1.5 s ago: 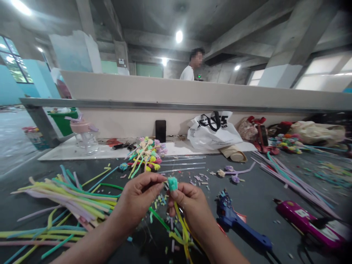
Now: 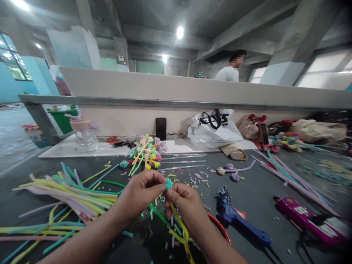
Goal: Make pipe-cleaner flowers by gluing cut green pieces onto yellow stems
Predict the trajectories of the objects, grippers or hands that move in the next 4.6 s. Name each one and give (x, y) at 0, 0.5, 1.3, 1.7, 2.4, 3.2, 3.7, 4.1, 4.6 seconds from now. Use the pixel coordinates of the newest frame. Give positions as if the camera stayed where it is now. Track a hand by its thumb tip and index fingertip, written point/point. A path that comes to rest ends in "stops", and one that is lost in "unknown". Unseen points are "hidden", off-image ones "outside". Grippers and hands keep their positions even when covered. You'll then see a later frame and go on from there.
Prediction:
teal pipe-cleaner flower with yellow stem: (169, 187) (169, 187) (170, 186) (170, 186) (170, 188) (170, 188) (173, 189) (176, 186) (171, 191)
left hand: (166, 187)/(165, 187) (163, 185)/(163, 191) (165, 188)/(163, 194) (161, 182)/(166, 181) (165, 188)/(165, 193) (163, 186)/(165, 194) (156, 191)/(171, 182) (157, 196)/(171, 187) (164, 188)/(165, 195)
right hand: (166, 190)/(169, 201) (167, 189)/(170, 199) (169, 188)/(169, 196) (170, 189)/(170, 198) (170, 191)/(170, 200) (171, 191)/(170, 200) (174, 191)/(174, 202) (176, 189)/(175, 197) (171, 193)/(172, 203)

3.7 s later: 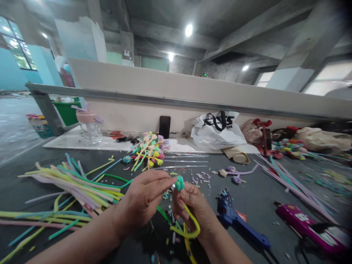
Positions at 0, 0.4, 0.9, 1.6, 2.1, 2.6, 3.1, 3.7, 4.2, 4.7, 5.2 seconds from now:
teal pipe-cleaner flower with yellow stem: (179, 186) (182, 184) (177, 189) (179, 191) (180, 202) (179, 185) (176, 185) (168, 177) (171, 182) stops
left hand: (162, 188)/(177, 179) (163, 192)/(178, 184) (170, 185)/(170, 192) (171, 186)/(174, 188) (173, 198)/(172, 202) (171, 183)/(175, 182) (177, 191)/(186, 184) (171, 180)/(176, 184) (175, 186)/(177, 191) (174, 188)/(174, 196) (173, 187)/(171, 195)
right hand: (180, 189)/(179, 199) (182, 187)/(180, 195) (177, 190)/(176, 200) (180, 194)/(179, 204) (182, 208)/(180, 217) (180, 190)/(176, 197) (177, 186)/(175, 197) (172, 193)/(173, 204) (184, 181)/(183, 181) (181, 185)/(175, 177) (182, 184)/(174, 177)

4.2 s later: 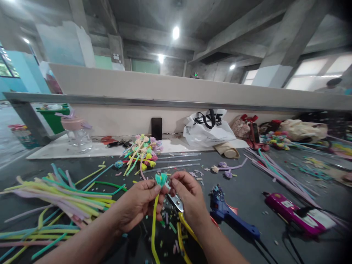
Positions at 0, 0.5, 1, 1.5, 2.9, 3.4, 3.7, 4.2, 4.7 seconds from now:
teal pipe-cleaner flower with yellow stem: (161, 183) (161, 185) (161, 184) (160, 185) (157, 182) (160, 186) (160, 186) (160, 189) (155, 188)
left hand: (164, 186)/(167, 192) (163, 189)/(164, 197) (163, 187)/(162, 196) (163, 188)/(161, 197) (157, 185)/(158, 193) (160, 189)/(161, 197) (160, 189)/(161, 196) (157, 193)/(157, 201) (153, 193)/(152, 201)
right hand: (173, 181)/(172, 181) (170, 185)/(164, 177) (171, 184)/(164, 178) (168, 186)/(167, 188) (170, 188)/(161, 178) (163, 186)/(169, 186) (162, 187)/(167, 187) (166, 190)/(166, 192) (169, 194)/(161, 180)

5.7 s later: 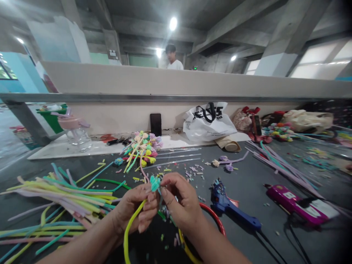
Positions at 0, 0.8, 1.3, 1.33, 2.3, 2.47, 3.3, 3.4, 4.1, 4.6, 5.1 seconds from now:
teal pipe-cleaner flower with yellow stem: (155, 186) (156, 188) (159, 188) (159, 188) (162, 196) (159, 188) (164, 197) (165, 198) (163, 196) (165, 200) (165, 203)
left hand: (151, 194)/(150, 199) (152, 193)/(152, 200) (159, 191)/(156, 207) (159, 191)/(156, 207) (158, 195)/(158, 208) (155, 190)/(157, 201) unknown
right hand: (165, 192)/(162, 189) (163, 190)/(164, 196) (168, 187)/(166, 186) (167, 187)/(166, 187) (173, 193)/(164, 199) (170, 186)/(164, 191) (170, 195)/(167, 196) (173, 197)/(169, 199) (170, 196)/(168, 192) (172, 196)/(167, 197) (172, 197)/(167, 201)

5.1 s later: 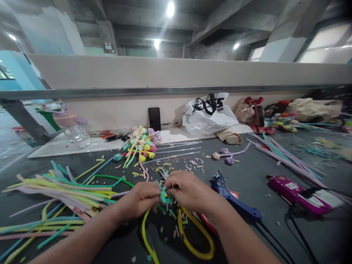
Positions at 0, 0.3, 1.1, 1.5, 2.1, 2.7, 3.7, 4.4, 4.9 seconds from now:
teal pipe-cleaner flower with yellow stem: (164, 197) (163, 196) (163, 195) (158, 176) (159, 178) (162, 183) stops
left hand: (162, 197)/(157, 213) (165, 197)/(159, 213) (163, 195)/(159, 209) (160, 178)/(160, 187) (162, 182)/(161, 191) (159, 180)/(168, 191) (160, 183)/(162, 190) (158, 184)/(161, 191) (159, 185)/(158, 195)
right hand: (171, 190)/(166, 195) (171, 191)/(167, 195) (172, 190)/(164, 192) (170, 173)/(168, 171) (161, 177)/(161, 163) (161, 180)/(161, 175) (164, 178)/(161, 168) (162, 175)/(165, 175) (164, 171)/(165, 174)

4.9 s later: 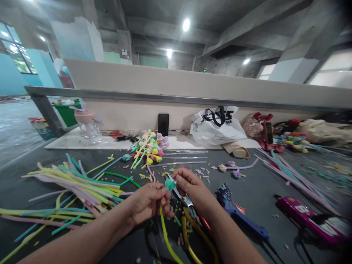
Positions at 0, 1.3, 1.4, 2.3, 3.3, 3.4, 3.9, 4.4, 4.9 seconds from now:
teal pipe-cleaner flower with yellow stem: (170, 186) (168, 185) (168, 185) (167, 182) stops
right hand: (175, 176)/(174, 180) (172, 187)/(175, 187) (173, 187)/(174, 186) (171, 183)/(174, 185) (173, 181)/(172, 184) (174, 181)/(172, 184) (172, 181)/(172, 185) (175, 183)/(172, 183) (175, 184)/(172, 184)

